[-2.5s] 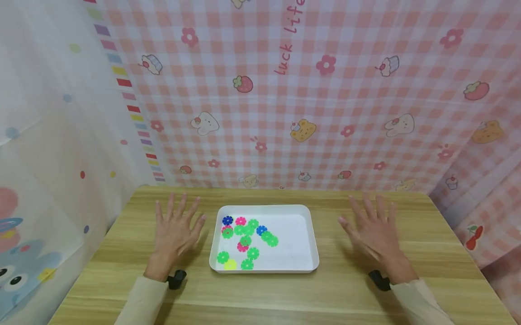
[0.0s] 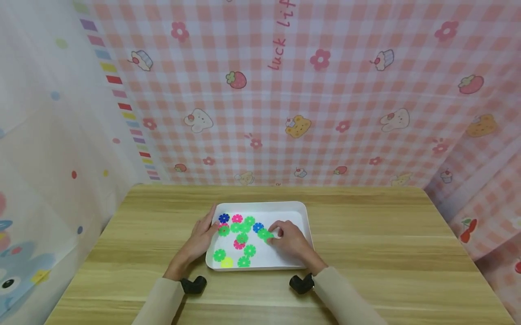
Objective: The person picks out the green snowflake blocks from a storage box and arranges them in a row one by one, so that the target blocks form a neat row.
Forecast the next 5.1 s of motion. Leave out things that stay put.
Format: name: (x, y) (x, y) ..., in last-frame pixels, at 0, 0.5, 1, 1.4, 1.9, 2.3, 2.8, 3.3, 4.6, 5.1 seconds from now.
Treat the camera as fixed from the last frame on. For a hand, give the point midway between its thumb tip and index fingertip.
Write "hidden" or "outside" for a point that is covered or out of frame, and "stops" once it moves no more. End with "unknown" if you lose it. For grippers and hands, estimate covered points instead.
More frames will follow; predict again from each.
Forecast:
green snowflake block: (269, 237) (271, 236) (277, 229) (312, 214) (321, 217) stops
right hand: (267, 234) (269, 234) (277, 224) (309, 209) (318, 212) (317, 213) (319, 215) (318, 214) (262, 230) (262, 231)

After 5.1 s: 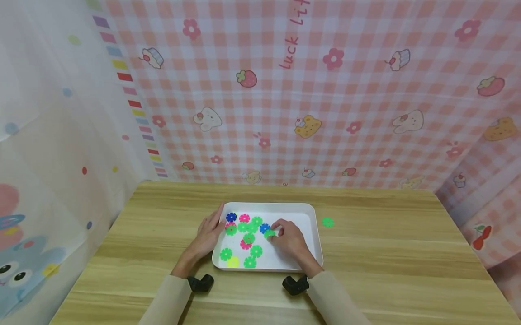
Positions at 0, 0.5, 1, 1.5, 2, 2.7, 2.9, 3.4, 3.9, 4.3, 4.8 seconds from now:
green snowflake block: (269, 234) (271, 232) (272, 231) (294, 219) (333, 213) (341, 219) stops
right hand: (269, 231) (269, 230) (270, 228) (291, 216) (329, 208) (337, 214) (336, 215) (336, 216) (336, 217) (325, 213) (276, 228)

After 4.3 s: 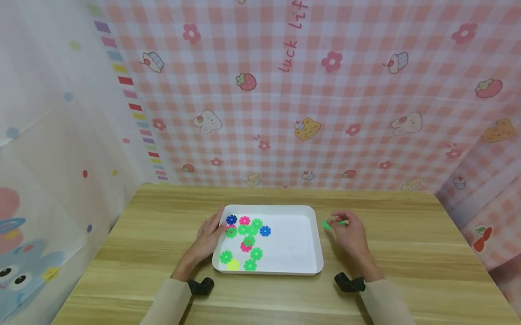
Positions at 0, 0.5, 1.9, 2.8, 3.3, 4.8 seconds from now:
green snowflake block: (256, 254) (256, 254) (256, 255) (257, 255) (259, 254) (343, 220)
right hand: (325, 215) (276, 230) (257, 247) (259, 249) (258, 250) (338, 214)

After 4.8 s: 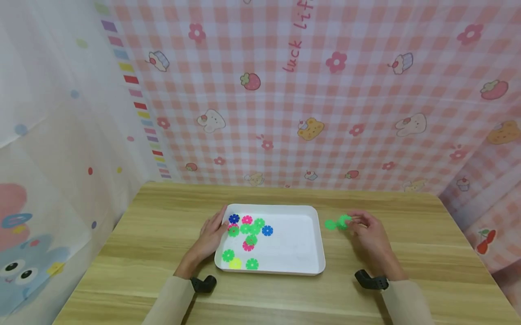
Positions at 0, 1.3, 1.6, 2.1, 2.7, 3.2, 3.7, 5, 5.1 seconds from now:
right hand: (341, 215) (350, 218) (350, 219) (347, 218) (295, 224) (260, 247) (251, 252) (255, 255) (256, 254)

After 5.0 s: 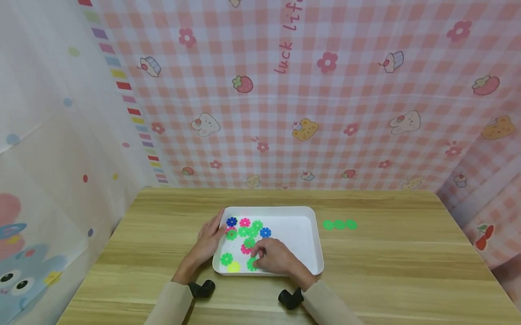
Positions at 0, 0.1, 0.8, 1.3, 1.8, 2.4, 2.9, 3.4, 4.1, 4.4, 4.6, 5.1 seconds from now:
green snowflake block: (252, 265) (253, 264) (252, 264) (260, 256) (290, 232) (347, 219) (361, 221) (363, 223) (361, 226) stops
right hand: (253, 257) (254, 257) (254, 257) (260, 248) (288, 227) (345, 213) (357, 215) (360, 218) (358, 219) (359, 220) (359, 219) (348, 210)

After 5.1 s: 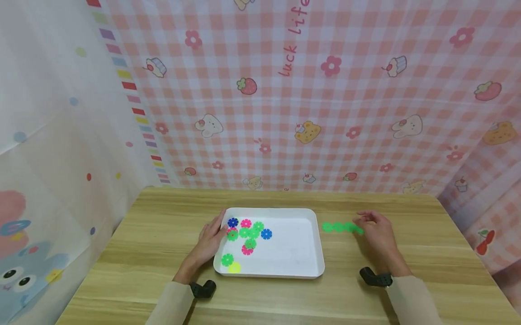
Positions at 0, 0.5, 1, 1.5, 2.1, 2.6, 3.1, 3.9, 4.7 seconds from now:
green snowflake block: (254, 233) (254, 233) (254, 233) (254, 233) (254, 231) (255, 231) (256, 231) (286, 217) (348, 213)
right hand: (349, 212) (298, 209) (260, 223) (253, 227) (251, 229) (252, 229) (258, 228) (283, 214) (343, 207)

